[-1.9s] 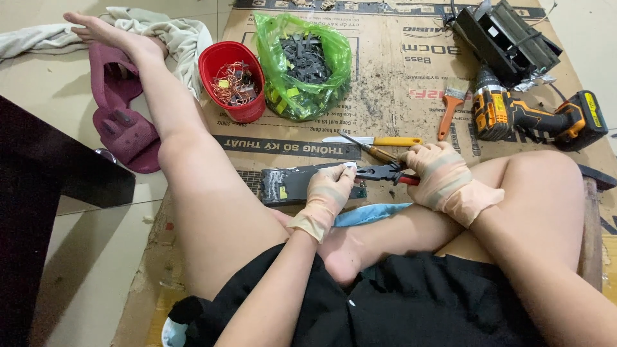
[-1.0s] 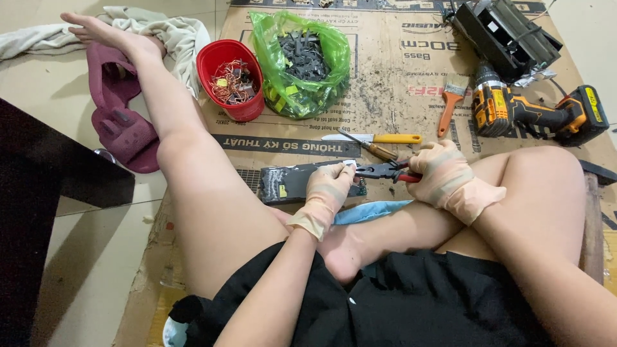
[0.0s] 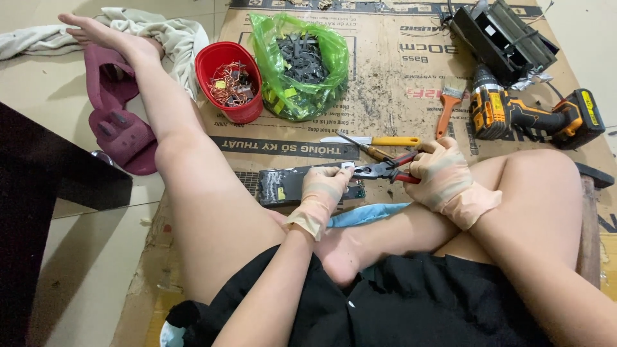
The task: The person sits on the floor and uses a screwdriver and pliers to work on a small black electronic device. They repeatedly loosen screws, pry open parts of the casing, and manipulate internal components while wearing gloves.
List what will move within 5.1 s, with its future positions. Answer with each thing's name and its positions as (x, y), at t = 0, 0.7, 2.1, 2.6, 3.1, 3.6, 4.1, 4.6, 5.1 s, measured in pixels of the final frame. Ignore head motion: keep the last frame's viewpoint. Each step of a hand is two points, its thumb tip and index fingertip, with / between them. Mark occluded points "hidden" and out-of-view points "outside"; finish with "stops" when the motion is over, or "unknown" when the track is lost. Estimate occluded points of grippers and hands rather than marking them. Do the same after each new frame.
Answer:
tiny blue electronic component: hidden hidden hidden (338, 165) (335, 166) (324, 160) hidden hidden hidden
left hand: (348, 170)/(347, 176) (348, 171)/(348, 177) (333, 167)/(333, 167) (333, 168)/(332, 166) (331, 169)/(331, 166) (323, 163)/(325, 161) (237, 98)/(240, 104) (333, 149)/(315, 137) (347, 196)/(332, 166)

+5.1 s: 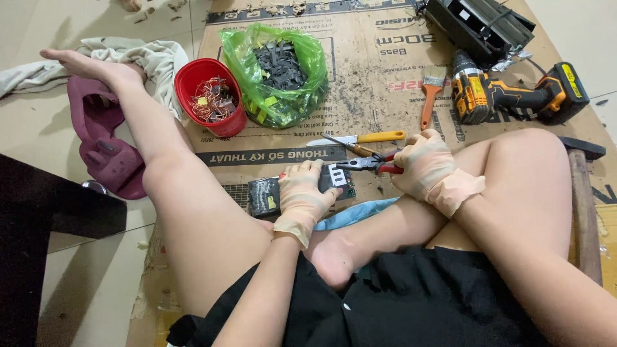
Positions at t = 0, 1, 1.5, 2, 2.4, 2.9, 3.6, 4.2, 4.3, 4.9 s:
red and black handled pliers: (379, 164) (378, 163) (378, 163) (377, 162) (376, 162) (373, 162) (393, 131) (418, 122) stops
left hand: (338, 192)/(321, 163) (335, 192)/(321, 164) (344, 203)/(318, 159) (339, 202)/(313, 159) (339, 203)/(313, 163) (336, 201)/(312, 158) stops
right hand: (391, 173)/(400, 166) (391, 176)/(399, 165) (392, 173)/(400, 166) (390, 171)/(398, 164) (390, 174)/(395, 163) (386, 172)/(394, 162) (400, 150)/(407, 137) (382, 159)/(391, 145) (379, 162)/(387, 155) (376, 158)/(380, 152)

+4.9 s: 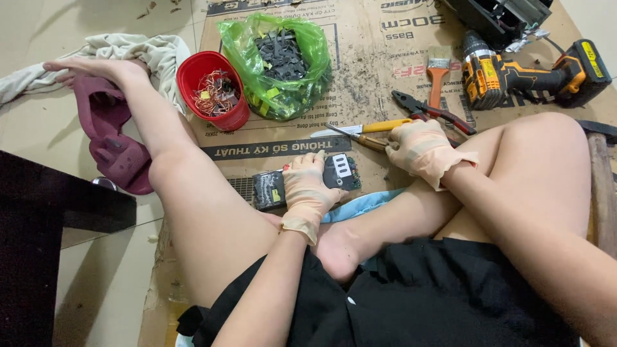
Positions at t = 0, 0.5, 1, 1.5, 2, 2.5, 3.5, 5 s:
wooden handled screwdriver: (359, 138) (361, 140) (383, 149) (371, 161) (371, 162) (370, 163) (369, 170) (379, 169)
right hand: (385, 152)/(389, 145) (361, 148)/(373, 142) (384, 148)/(388, 155) (369, 172)/(372, 162) (369, 173)/(372, 164) (367, 170)/(372, 163) (371, 175)/(373, 173) (384, 178)/(387, 180)

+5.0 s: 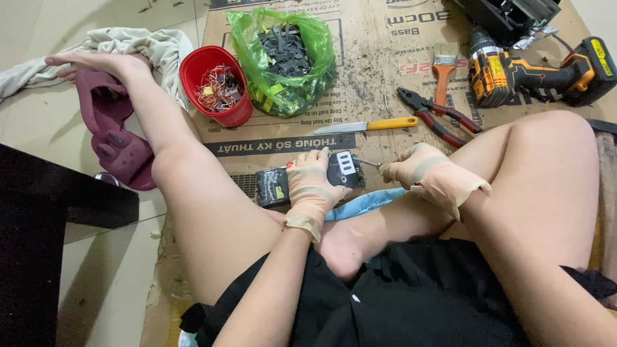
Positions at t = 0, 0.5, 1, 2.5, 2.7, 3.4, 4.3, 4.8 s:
right hand: (389, 176)/(391, 179) (391, 183)/(392, 183) (391, 180)/(393, 184) (387, 177)/(383, 179) (385, 177)/(382, 178) (383, 176)/(381, 177) (383, 177)/(381, 177) (375, 177)/(377, 176)

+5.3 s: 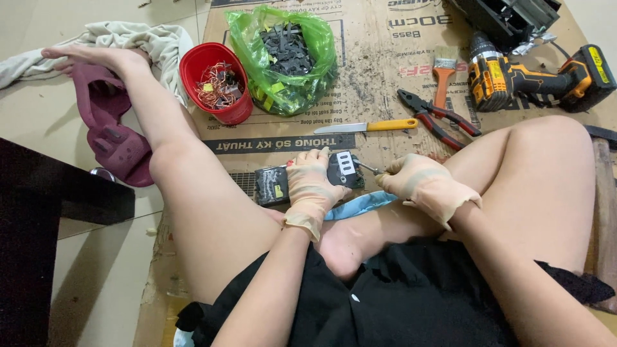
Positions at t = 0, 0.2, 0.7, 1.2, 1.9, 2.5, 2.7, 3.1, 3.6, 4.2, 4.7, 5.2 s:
wooden handled screwdriver: (381, 173) (378, 171) (394, 154) (384, 185) (379, 195) (371, 191) (371, 192) (364, 190) (362, 199) (376, 207) (377, 188) (390, 169)
black electronic device: (308, 179) (309, 179) (310, 177) (303, 169) (303, 159) (299, 162) (297, 162) (296, 165) (297, 174) (299, 167) (307, 165) (326, 168)
left hand: (347, 193)/(325, 148) (346, 193)/(324, 148) (348, 195)/(326, 152) (355, 198)/(337, 159) (353, 196)/(335, 163) (352, 195)/(333, 169) (351, 196)/(335, 167) (349, 201)/(336, 173) (347, 203)/(338, 179) (352, 193)/(339, 170) (355, 183)/(346, 167) (350, 178)/(343, 170)
right hand: (387, 180)/(387, 181) (381, 178)/(381, 181) (394, 159)/(397, 159) (386, 185)/(386, 200) (377, 190)/(382, 205) (372, 184)/(375, 191) (370, 183)/(374, 195) (358, 197)/(360, 204) (371, 215)/(366, 214) (364, 226)/(378, 216) (373, 184)/(380, 203) (394, 156)/(394, 171)

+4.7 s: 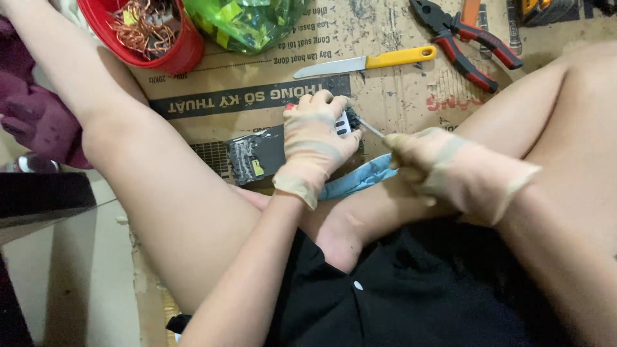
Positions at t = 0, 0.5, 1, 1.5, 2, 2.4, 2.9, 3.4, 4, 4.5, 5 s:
red and black handled pliers: (459, 37) (459, 37) (459, 37) (459, 37) (459, 37) (459, 37) (459, 37) (459, 37) (460, 31) (473, 25) (458, 55)
wooden handled screwdriver: (389, 142) (424, 116) (427, 117) (426, 119) (424, 119) (396, 132) (373, 137) (414, 94) (373, 123) stops
black electronic device: (292, 147) (322, 152) (322, 152) (322, 152) (322, 152) (302, 148) (282, 149) (282, 146) (280, 152) (282, 153) (285, 153)
left hand: (359, 135)/(346, 108) (352, 123)/(341, 112) (353, 119)/(338, 119) (301, 47)/(294, 53) (250, 30)/outside (353, 150)/(315, 79) (361, 157)/(336, 86) (362, 145)/(338, 95) (358, 144)/(335, 97) (357, 143)/(338, 94) (360, 135)/(345, 94)
right hand: (386, 140)/(395, 168) (420, 97)/(419, 125) (420, 107)/(415, 127) (418, 102)/(413, 133) (418, 101)/(414, 136) (386, 123)/(394, 149) (384, 133)/(395, 160) (428, 96)/(450, 113) (441, 73)/(496, 67) (465, 41)/(491, 39) (473, 74)/(469, 73)

